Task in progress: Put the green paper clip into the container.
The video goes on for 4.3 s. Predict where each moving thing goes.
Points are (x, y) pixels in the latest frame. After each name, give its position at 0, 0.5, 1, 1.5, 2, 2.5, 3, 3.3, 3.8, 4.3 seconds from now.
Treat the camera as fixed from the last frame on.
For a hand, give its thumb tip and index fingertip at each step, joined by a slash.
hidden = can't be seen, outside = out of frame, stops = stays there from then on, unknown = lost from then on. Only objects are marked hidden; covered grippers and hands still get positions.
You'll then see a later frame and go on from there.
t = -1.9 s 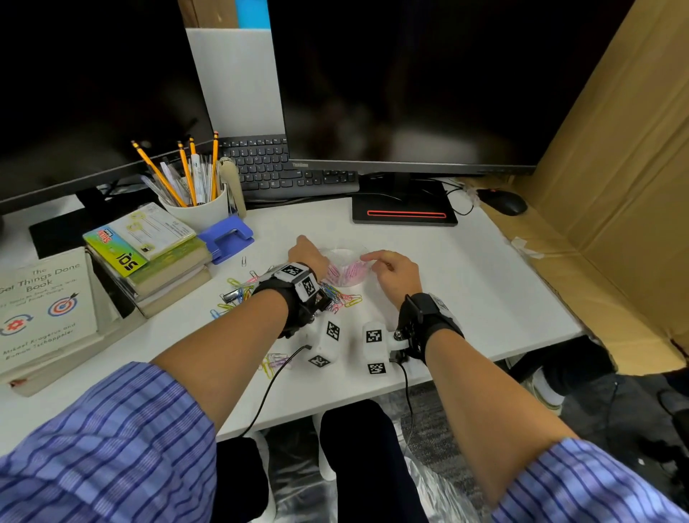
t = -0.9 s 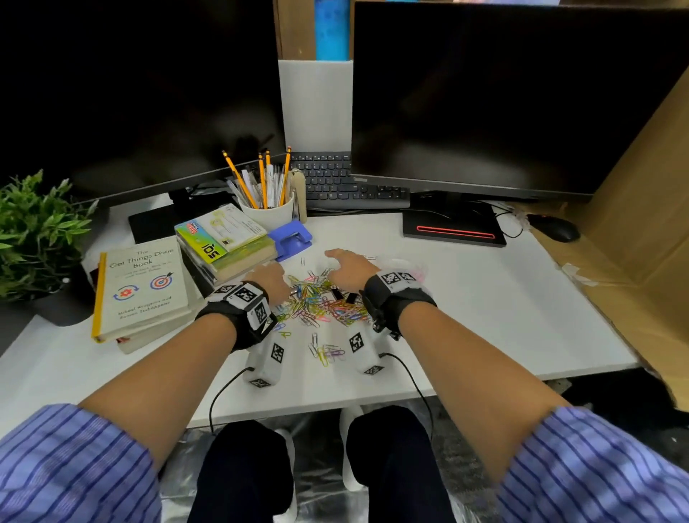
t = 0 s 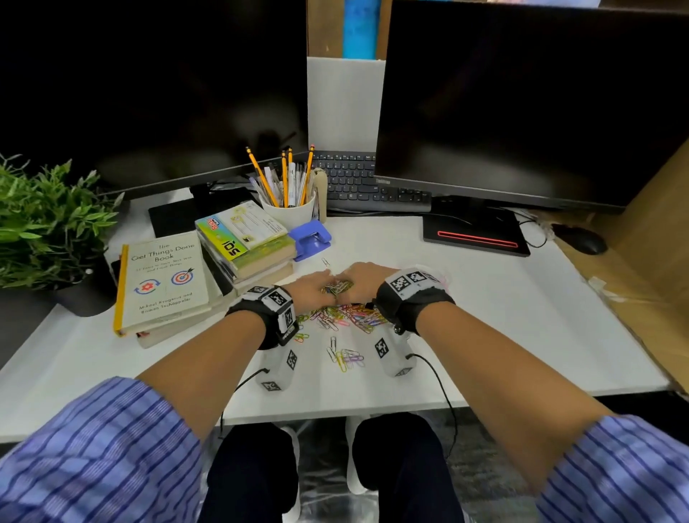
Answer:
bunch of colored paper clips: (338, 287) (339, 288) (345, 277) (394, 253) (411, 269) (411, 281) (411, 281) (411, 281) (411, 281) hidden
left hand: (336, 300)/(334, 275) (330, 295)/(327, 288) (331, 277)/(327, 278) (328, 275)/(328, 274) (329, 273)/(327, 271) (329, 276)/(329, 275) (377, 263)/(381, 271) (412, 256)/(411, 255) (407, 262)/(415, 264) (431, 266)/(439, 263)
right hand: (337, 300)/(340, 284) (348, 290)/(339, 289) (346, 279)/(344, 277) (400, 255)/(398, 258) (414, 256)/(418, 263) (421, 264)/(406, 259) (441, 280)/(435, 257) (446, 278)/(436, 258) (448, 276)/(435, 260) (450, 274)/(438, 260)

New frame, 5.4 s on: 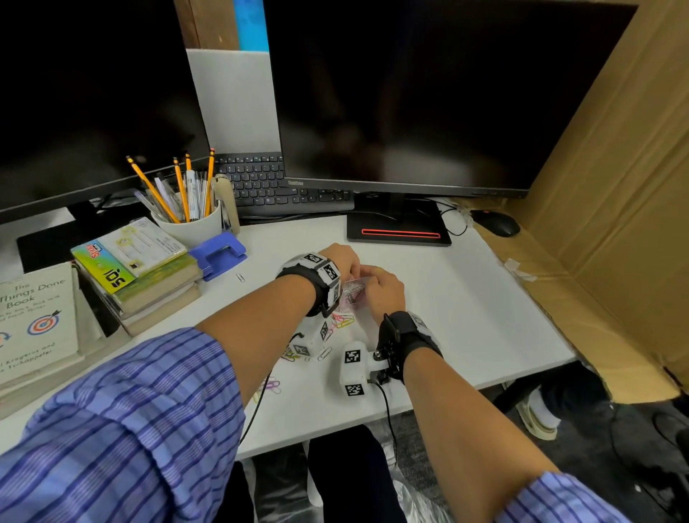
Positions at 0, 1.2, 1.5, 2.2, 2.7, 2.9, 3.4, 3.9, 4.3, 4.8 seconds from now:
clear round plastic container: (354, 292) (345, 291) (342, 288) stops
left hand: (349, 275)/(356, 278) (332, 288)/(335, 285) (304, 284)/(305, 277) (292, 310)/(307, 297) (296, 323)/(302, 298) (296, 327)/(308, 298) (294, 308)/(302, 306) (326, 271)/(325, 272) (325, 274)/(331, 277) (316, 278)/(316, 275)

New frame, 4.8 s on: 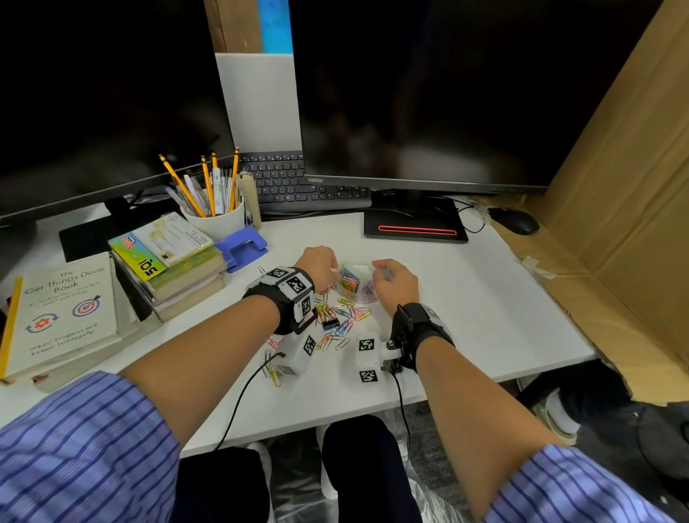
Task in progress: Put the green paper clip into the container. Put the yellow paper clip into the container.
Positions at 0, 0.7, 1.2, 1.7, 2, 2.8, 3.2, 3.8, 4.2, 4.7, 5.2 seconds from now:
bunch of colored paper clips: hidden hidden (352, 313) (356, 314) (345, 318) (358, 263) (371, 280) hidden hidden hidden hidden
left hand: (334, 272)/(334, 269) (332, 262)/(333, 266) (333, 263)/(349, 269) (350, 344)/(371, 309) (342, 333)/(359, 315) (364, 270)/(368, 272) (368, 273)/(373, 271) (276, 298)/(277, 285) (268, 341)/(265, 305) (284, 341)/(264, 297) (273, 318)/(265, 302)
right hand: (381, 272)/(373, 264) (381, 272)/(374, 265) (381, 273)/(374, 266) (381, 274)/(373, 267) (380, 274)/(372, 268) (389, 264)/(373, 265) (389, 261)/(371, 265) (379, 256)/(371, 246) (315, 312)/(309, 298) (300, 299)/(310, 290) (282, 313)/(288, 309)

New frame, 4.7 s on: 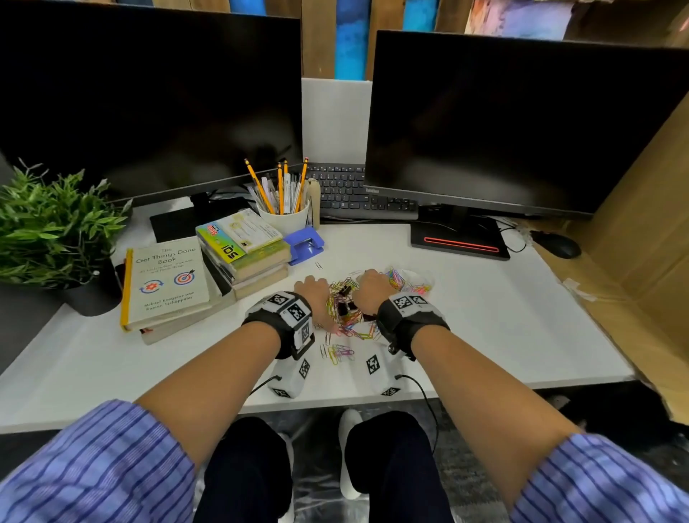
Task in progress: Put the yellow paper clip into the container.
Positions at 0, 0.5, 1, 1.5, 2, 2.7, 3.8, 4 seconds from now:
left hand: (339, 327)/(322, 288) (329, 307)/(322, 293) (320, 287)/(321, 285) (329, 305)/(324, 287) (326, 305)/(322, 300) (330, 293)/(329, 290) (346, 296)/(344, 286) (347, 291)/(341, 282)
right hand: (355, 293)/(362, 287) (339, 303)/(343, 301) (336, 309)/(338, 288) (344, 307)/(346, 297) (356, 287)/(345, 279) (348, 298)/(346, 295) (422, 273)/(415, 267) (431, 282)/(431, 272)

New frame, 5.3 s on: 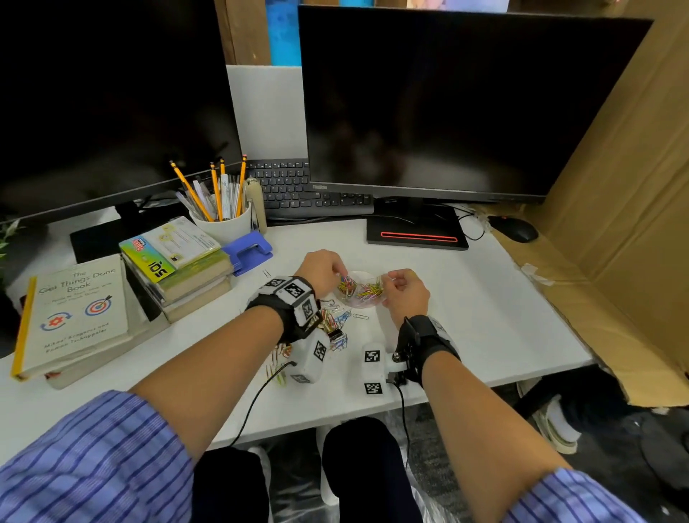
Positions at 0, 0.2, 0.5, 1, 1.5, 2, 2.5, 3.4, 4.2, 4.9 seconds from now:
clear round plastic container: (361, 289) (361, 289) (361, 289) (361, 289) (361, 289) (361, 289) (361, 289) (346, 295) stops
left hand: (332, 275)/(343, 273) (300, 307)/(297, 290) (299, 327)/(294, 303) (301, 324)/(301, 305) (308, 322)/(301, 310) (318, 306)/(311, 297) (313, 301)/(318, 299) (324, 274)/(327, 274) (326, 274)/(335, 269) (322, 283)/(331, 278)
right hand: (385, 275)/(387, 278) (397, 284)/(390, 287) (374, 301)/(369, 304) (317, 330)/(313, 304) (319, 315)/(313, 311) (362, 275)/(360, 274) (378, 277)/(374, 275) (372, 286)/(369, 286) (366, 286)/(375, 279) (358, 285)/(359, 286)

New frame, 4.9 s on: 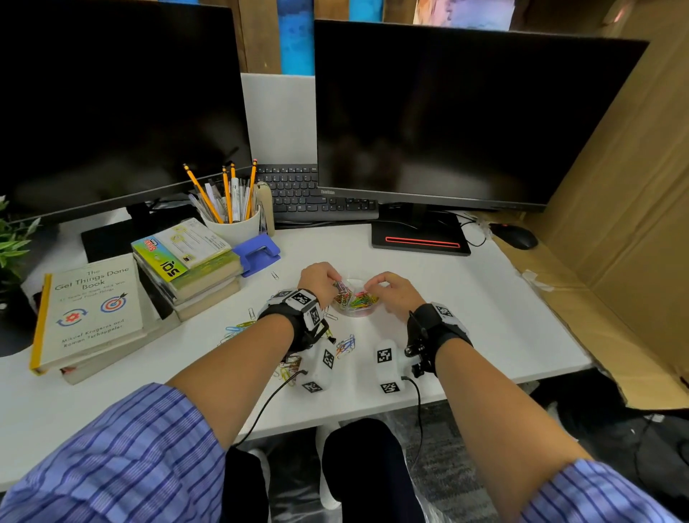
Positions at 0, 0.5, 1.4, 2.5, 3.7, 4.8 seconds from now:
left hand: (329, 286)/(337, 281) (344, 289)/(338, 295) (300, 306)/(299, 293) (291, 343)/(269, 323) (278, 331)/(268, 326) (280, 333)/(266, 329)
right hand: (364, 288)/(365, 289) (358, 297)/(369, 293) (355, 277)/(357, 276) (292, 365)/(311, 352) (343, 280)/(344, 285) (346, 293)/(338, 289)

